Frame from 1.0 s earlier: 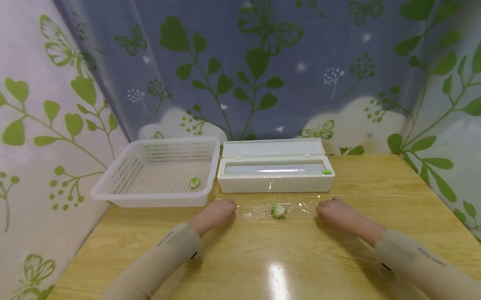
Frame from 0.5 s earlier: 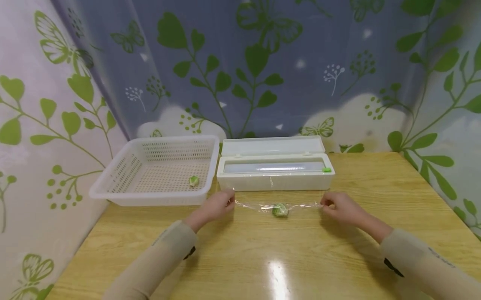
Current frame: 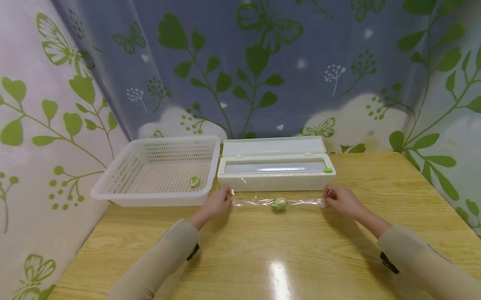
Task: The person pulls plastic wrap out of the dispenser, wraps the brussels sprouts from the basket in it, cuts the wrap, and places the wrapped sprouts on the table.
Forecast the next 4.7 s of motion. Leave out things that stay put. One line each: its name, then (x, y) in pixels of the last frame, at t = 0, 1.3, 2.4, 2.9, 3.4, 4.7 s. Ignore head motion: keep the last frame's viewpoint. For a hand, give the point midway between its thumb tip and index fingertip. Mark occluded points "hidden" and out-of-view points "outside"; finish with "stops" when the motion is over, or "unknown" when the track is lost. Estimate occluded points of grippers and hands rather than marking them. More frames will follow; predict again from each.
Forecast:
sheet of clear plastic wrap: (277, 202) (278, 200) (279, 202) (279, 202) (289, 203) (289, 203)
left hand: (231, 195) (232, 197) (235, 194) (236, 195) (234, 199) (270, 168)
right hand: (321, 196) (318, 195) (318, 193) (319, 192) (325, 183) (319, 166)

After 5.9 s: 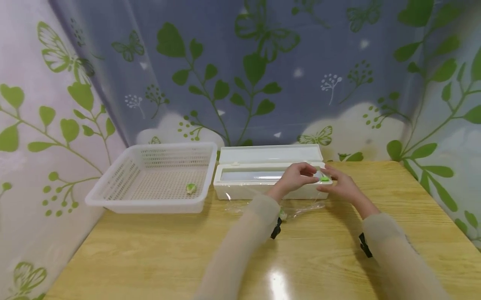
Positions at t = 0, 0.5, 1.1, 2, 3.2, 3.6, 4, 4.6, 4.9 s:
green sliding cutter tab: (325, 179) (325, 179) hidden hidden hidden (280, 178) (273, 180) (252, 180) (246, 180)
left hand: (313, 174) (324, 176) (324, 177) (316, 179) (293, 180) (282, 179) (274, 180) (254, 180) (247, 180)

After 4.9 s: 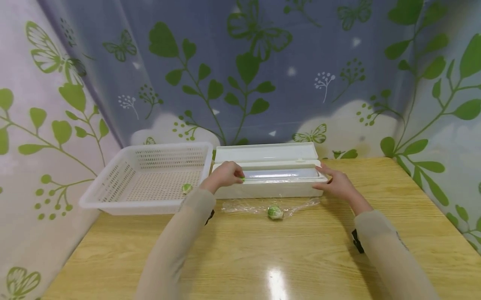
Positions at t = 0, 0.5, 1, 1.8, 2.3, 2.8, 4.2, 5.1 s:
green sliding cutter tab: (242, 179) (238, 179) (235, 180) (220, 180) (215, 181) stops
left hand: (243, 179) (239, 179) (235, 180) (222, 180) (218, 180) (218, 180) (243, 195) (238, 217)
right hand: (311, 174) (311, 174) (311, 174) (312, 174) (311, 174) (309, 178) (307, 216) (310, 210)

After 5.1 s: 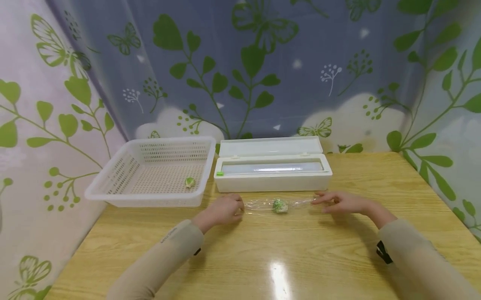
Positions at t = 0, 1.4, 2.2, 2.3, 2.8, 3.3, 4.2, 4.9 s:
brussels sprout: (280, 206) (279, 205) (283, 204) (283, 205) (275, 200) (275, 213) (277, 216) (278, 209)
sheet of clear plastic wrap: (277, 205) (276, 204) (280, 203) (282, 204) (279, 205) (274, 212) (278, 218) (278, 207)
left hand: (243, 211) (243, 204) (246, 197) (249, 193) (258, 160) (273, 164) (270, 210) (276, 208)
right hand: (314, 204) (306, 203) (314, 200) (314, 201) (298, 225) (279, 246) (282, 208) (278, 209)

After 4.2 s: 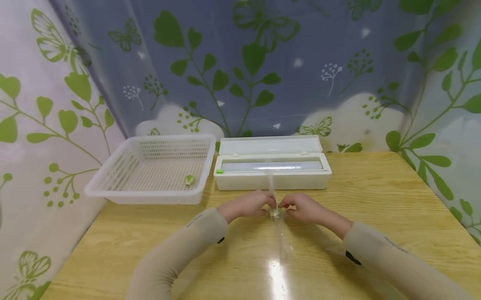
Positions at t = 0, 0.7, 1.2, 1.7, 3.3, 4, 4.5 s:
brussels sprout: (277, 214) (278, 207) (280, 209) (274, 206) (270, 208) (270, 205) (266, 201)
sheet of clear plastic wrap: (277, 217) (278, 205) (280, 207) (275, 205) (270, 206) (270, 204) (266, 200)
left hand: (270, 208) (276, 206) (275, 208) (271, 202) (267, 202) stops
right hand: (281, 206) (278, 207) (276, 204) (275, 202) (270, 201) (270, 203) (267, 199)

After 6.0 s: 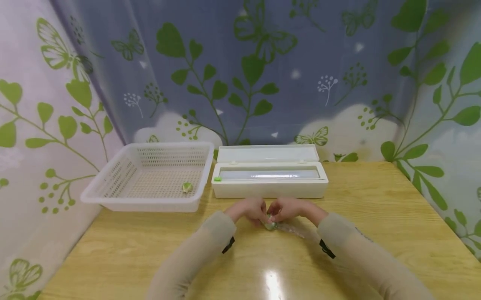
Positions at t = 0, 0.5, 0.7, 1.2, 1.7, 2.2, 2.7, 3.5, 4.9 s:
brussels sprout: (270, 223) (270, 204) (270, 191) (271, 194) (268, 204) (267, 210) (266, 213) (265, 213) (271, 212)
sheet of clear plastic wrap: (280, 226) (273, 223) (268, 212) (267, 217) (269, 222) (268, 222) (267, 223) (269, 220) (271, 212)
left hand: (266, 217) (267, 196) (271, 197) (267, 215) (263, 203) (265, 201) (263, 208) (265, 203) (264, 202)
right hand: (268, 215) (268, 204) (268, 192) (268, 193) (266, 203) (268, 206) (265, 208) (265, 205) (271, 210)

